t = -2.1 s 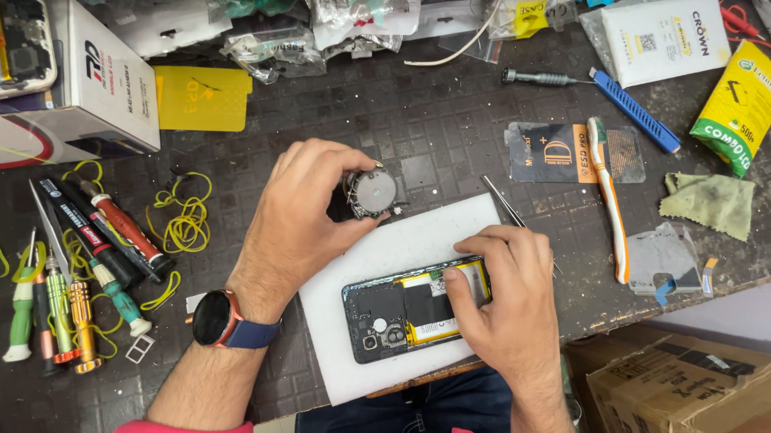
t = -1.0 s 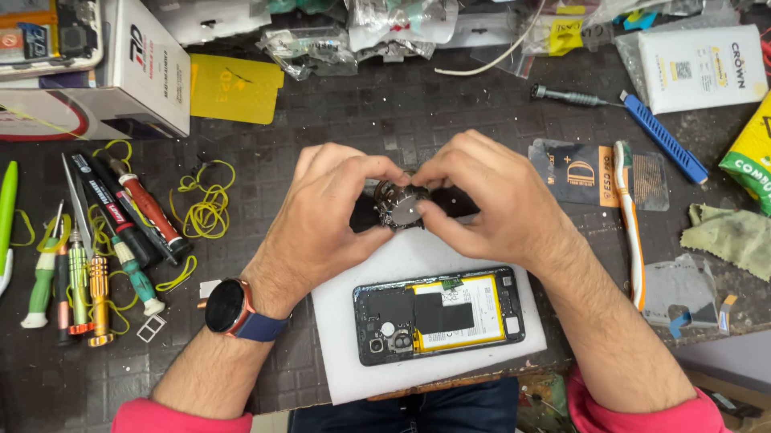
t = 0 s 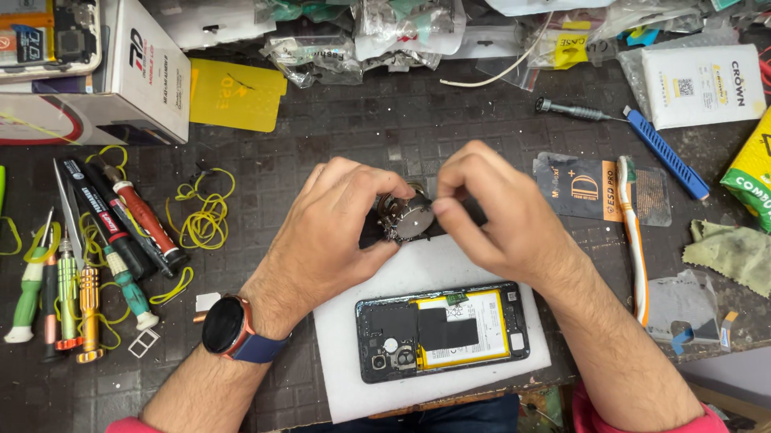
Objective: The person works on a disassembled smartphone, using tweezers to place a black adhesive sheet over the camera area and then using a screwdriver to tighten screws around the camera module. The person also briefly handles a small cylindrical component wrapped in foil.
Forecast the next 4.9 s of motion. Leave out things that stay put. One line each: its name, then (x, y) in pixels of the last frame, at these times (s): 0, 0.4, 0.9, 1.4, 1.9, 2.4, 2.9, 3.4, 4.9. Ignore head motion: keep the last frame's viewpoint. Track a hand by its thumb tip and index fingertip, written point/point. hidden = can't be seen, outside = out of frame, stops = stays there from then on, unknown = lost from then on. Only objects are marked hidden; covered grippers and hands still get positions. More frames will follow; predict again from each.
left hand: (393, 239)/(400, 192) (394, 237)/(400, 188) (396, 235)/(398, 183) (394, 236)/(401, 186) (393, 239)/(402, 187) (390, 242)/(407, 191) (391, 240)/(408, 191) (400, 236)/(415, 191) (406, 236)/(416, 188)
right hand: (439, 200)/(449, 193) (457, 183)/(464, 169) (459, 189)/(456, 181) (449, 189)/(451, 179) (435, 212)/(440, 203) (472, 195)/(479, 188) (474, 192)/(467, 183) (434, 217)/(435, 196) (425, 224)/(431, 206)

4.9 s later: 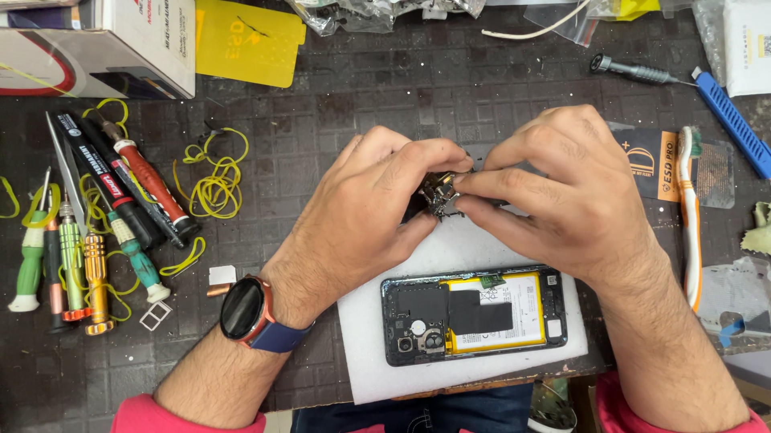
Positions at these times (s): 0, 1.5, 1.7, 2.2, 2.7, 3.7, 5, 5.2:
round silver speaker magnet with screws: (442, 192) (449, 181) (453, 181) (454, 189) (449, 193) (458, 188) (440, 171) (437, 165)
left hand: (439, 214)/(457, 159) (455, 205)/(450, 165) (450, 197)/(444, 171) (453, 189)/(446, 169) (452, 189)/(442, 173) (450, 186)/(443, 170) (447, 195)/(425, 144) (440, 180)/(411, 124)
right hand: (462, 201)/(473, 182) (473, 165)/(487, 156) (515, 138)/(522, 134) (511, 147)/(514, 138) (459, 181)/(476, 166) (510, 195)/(509, 181) (472, 176)/(487, 160) (503, 146)/(510, 135)

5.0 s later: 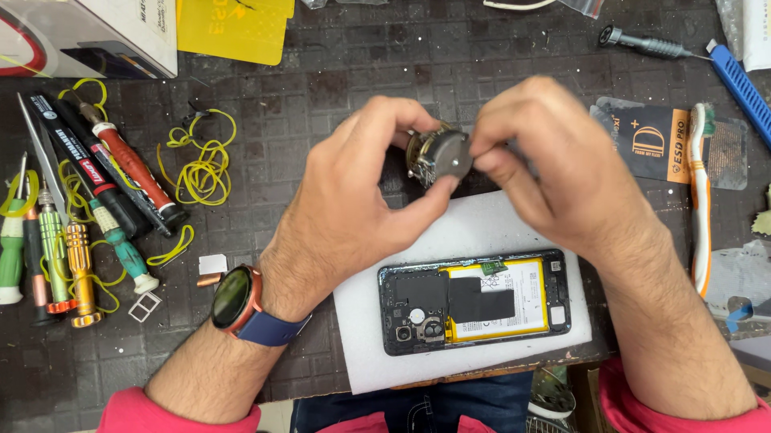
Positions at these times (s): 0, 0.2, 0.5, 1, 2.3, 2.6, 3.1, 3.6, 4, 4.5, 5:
left hand: (446, 180)/(424, 125) (440, 164)/(408, 104) (453, 197)/(418, 99) (439, 189)/(423, 90) (438, 190)/(439, 115) (442, 197)/(437, 114) (447, 193)/(435, 113) (439, 192)/(436, 111) (436, 188)/(433, 113) (437, 190)/(435, 117) (437, 191)/(432, 120)
right hand: (473, 160)/(490, 142) (507, 127)/(514, 116) (513, 138)/(512, 122) (488, 151)/(493, 132) (461, 184)/(464, 166) (465, 182)/(468, 166) (463, 185)/(461, 165) (465, 168)/(487, 167) (465, 186)/(473, 168) (524, 119)/(532, 109) (499, 120)/(504, 107)

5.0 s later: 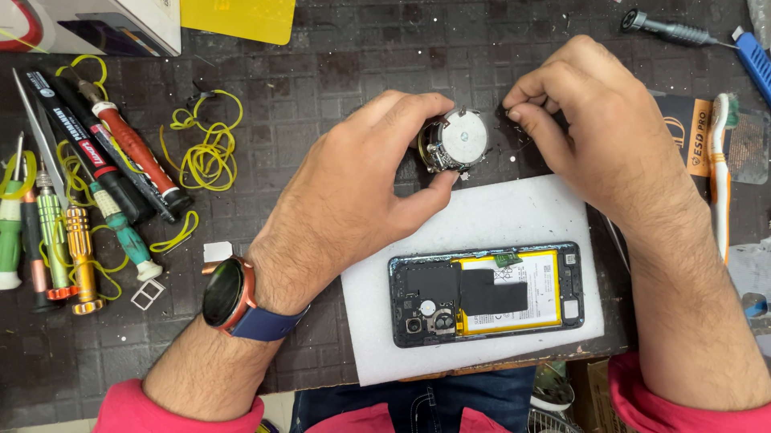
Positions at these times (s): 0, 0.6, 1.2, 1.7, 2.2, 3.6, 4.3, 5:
round silver speaker magnet with screws: (455, 140) (455, 141) (454, 140) (451, 141) (451, 139) (452, 138) (453, 137) (403, 110)
left hand: (447, 181)/(444, 108) (447, 181)/(445, 107) (445, 181)/(443, 107) (444, 183)/(442, 109) (441, 178)/(443, 103) (439, 181)/(443, 102) (450, 181)/(440, 109) (405, 142)/(377, 88)
right hand: (509, 110)/(516, 97) (570, 96)/(579, 102) (521, 127)/(535, 111) (484, 167)/(490, 142) (472, 179)/(473, 152) (523, 106)/(536, 102) (551, 134)/(546, 120) (726, 47)/(711, 48)

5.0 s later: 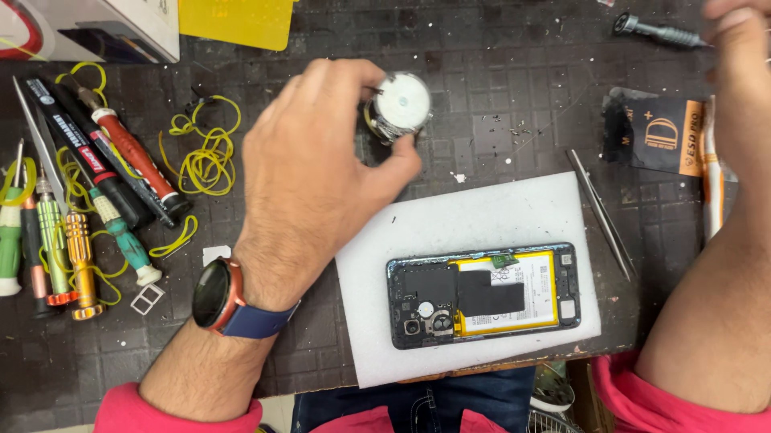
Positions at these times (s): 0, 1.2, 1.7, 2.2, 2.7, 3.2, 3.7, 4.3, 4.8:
round silver speaker magnet with screws: (399, 106) (343, 65) stops
dark grey precision screwdriver: (665, 34) (639, 34) (621, 54) (636, 46) (759, 112) (543, 269) (528, 267) (482, 338) (460, 332)
left hand: (401, 138)/(373, 84) (464, 207)/(462, 198) (461, 207)/(459, 196) (464, 206)/(461, 194) (467, 210)/(465, 201) (465, 223)/(448, 216) (464, 222)/(443, 215) stops
right hand: (720, 40)/(705, 42) (627, 59)/(636, 34) (605, 67)/(611, 45) (634, 43)/(635, 26) outside/(749, 101) (504, 282)/(598, 207) (496, 282)/(582, 215) (462, 337)/(489, 338) (522, 414)/(486, 313)

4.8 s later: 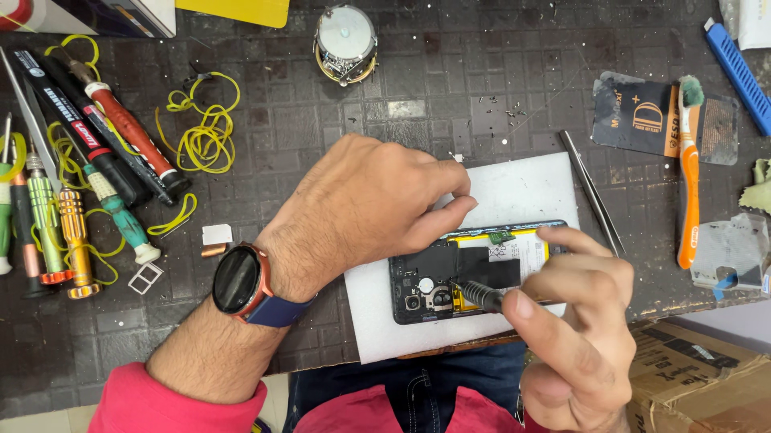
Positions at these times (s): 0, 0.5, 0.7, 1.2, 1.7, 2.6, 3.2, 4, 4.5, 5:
dark grey precision screwdriver: (488, 297) (500, 291) (495, 294) (505, 290) (501, 309) (496, 311) (493, 312) (495, 310) stops
left hand: (466, 204)/(447, 198) (467, 215)/(433, 213) (467, 214)/(430, 212) stops
right hand: (541, 380)/(506, 283) (507, 306)/(533, 280) (483, 309)/(517, 294) (477, 297)/(545, 287) (476, 304)/(561, 305) (469, 309)/(526, 311) (481, 313)/(526, 314) (461, 315)/(525, 316) (470, 302)/(535, 306) (463, 307)/(545, 310)

